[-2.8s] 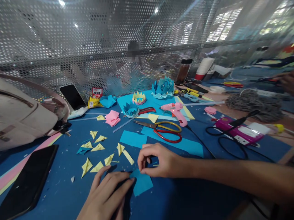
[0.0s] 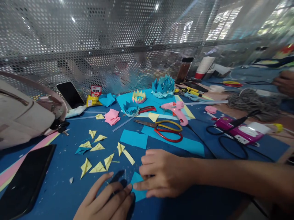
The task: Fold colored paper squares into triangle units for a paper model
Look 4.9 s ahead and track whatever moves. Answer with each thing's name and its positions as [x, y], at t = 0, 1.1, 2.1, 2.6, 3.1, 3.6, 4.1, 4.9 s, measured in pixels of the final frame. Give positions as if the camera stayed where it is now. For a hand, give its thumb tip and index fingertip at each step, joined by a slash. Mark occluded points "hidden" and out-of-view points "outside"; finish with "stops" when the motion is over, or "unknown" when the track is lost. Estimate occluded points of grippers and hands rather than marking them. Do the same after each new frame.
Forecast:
small blue paper piece: [139, 186] [148, 193] [153, 200] [146, 185] [153, 191] [152, 191] [147, 184] [146, 187]
right hand: [145, 201]/[137, 188] [143, 192]/[141, 177] [147, 200]/[145, 192] [141, 187]/[145, 181] [146, 190]/[146, 190] [142, 192]/[142, 178] [142, 184]/[135, 177] [143, 182]/[146, 184]

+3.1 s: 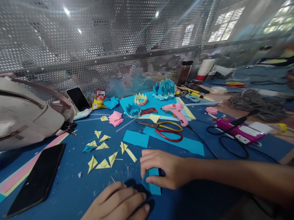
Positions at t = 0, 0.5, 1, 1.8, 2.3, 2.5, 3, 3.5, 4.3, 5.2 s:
small blue paper piece: [153, 183] [151, 184] [148, 177] [147, 180] [148, 180] [148, 180] [147, 180] [148, 180] [149, 178] [142, 175]
left hand: [138, 211]/[150, 206] [136, 215]/[146, 196] [139, 213]/[150, 198] [140, 209]/[149, 188] [139, 213]/[146, 187] [139, 212]/[146, 187] [140, 213]/[146, 188] [139, 207]/[146, 187] [144, 215]/[146, 183] [141, 208]/[148, 192]
right hand: [146, 183]/[146, 183] [142, 185]/[143, 173] [143, 178]/[136, 171] [144, 176]/[147, 178] [147, 177]/[146, 176] [148, 179]/[146, 178] [150, 186]/[146, 178] [147, 179]/[145, 175] [152, 196]/[146, 172] [142, 178]/[136, 168]

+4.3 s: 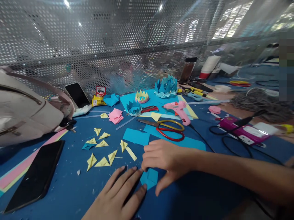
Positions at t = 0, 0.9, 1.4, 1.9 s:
small blue paper piece: [150, 178] [142, 175] [141, 173] [142, 176]
left hand: [144, 216]/[146, 183] [141, 208]/[148, 192] [139, 206]/[148, 192] [138, 212]/[149, 192]
right hand: [152, 197]/[146, 171] [143, 178]/[136, 168] [143, 173]/[134, 158] [140, 170]/[133, 162]

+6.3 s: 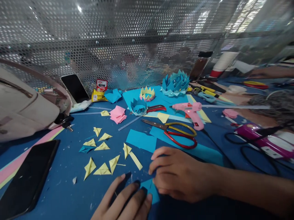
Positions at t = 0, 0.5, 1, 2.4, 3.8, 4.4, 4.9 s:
small blue paper piece: [151, 190] [152, 195] [151, 195] [154, 205] [150, 196] stops
right hand: [158, 190]/[158, 188] [154, 199]/[152, 193] [154, 200]/[159, 190] [155, 191]/[158, 191] [153, 190]/[150, 184] [155, 187]/[154, 184] [160, 191]/[166, 189]

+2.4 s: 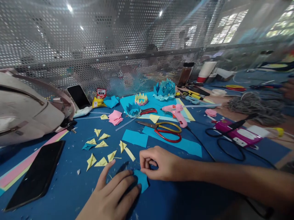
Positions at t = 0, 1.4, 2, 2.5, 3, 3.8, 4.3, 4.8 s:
left hand: [136, 195]/[141, 188] [131, 187]/[143, 179] [131, 190]/[141, 180] [134, 189]/[143, 177] [135, 192]/[140, 181] [129, 190]/[140, 180] [130, 188]/[138, 173] [136, 195]/[138, 174]
right hand: [143, 172]/[145, 172] [142, 170]/[140, 168] [143, 169]/[144, 169] [147, 172]/[152, 171] [142, 167]/[144, 167] [141, 166]/[142, 167] [139, 167]/[139, 168] [140, 168]/[141, 169]

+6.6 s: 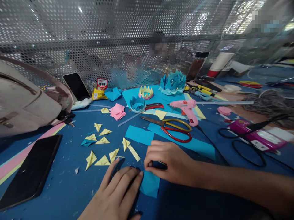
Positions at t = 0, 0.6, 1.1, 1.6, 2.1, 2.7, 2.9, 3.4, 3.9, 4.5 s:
left hand: [142, 206]/[144, 176] [137, 196]/[143, 176] [133, 193]/[141, 173] [142, 198]/[145, 181] [141, 195]/[146, 178] [139, 192]/[145, 179] [136, 190]/[145, 179] [136, 191]/[145, 177] [141, 164]/[146, 172] [142, 166]/[147, 173]
right hand: [148, 166]/[148, 171] [146, 169]/[144, 169] [147, 169]/[148, 166] [145, 175]/[150, 169] [145, 173]/[149, 170] [145, 172]/[148, 168] [144, 173]/[148, 168] [149, 180]/[152, 172] [153, 187]/[156, 174] [159, 200]/[163, 182]

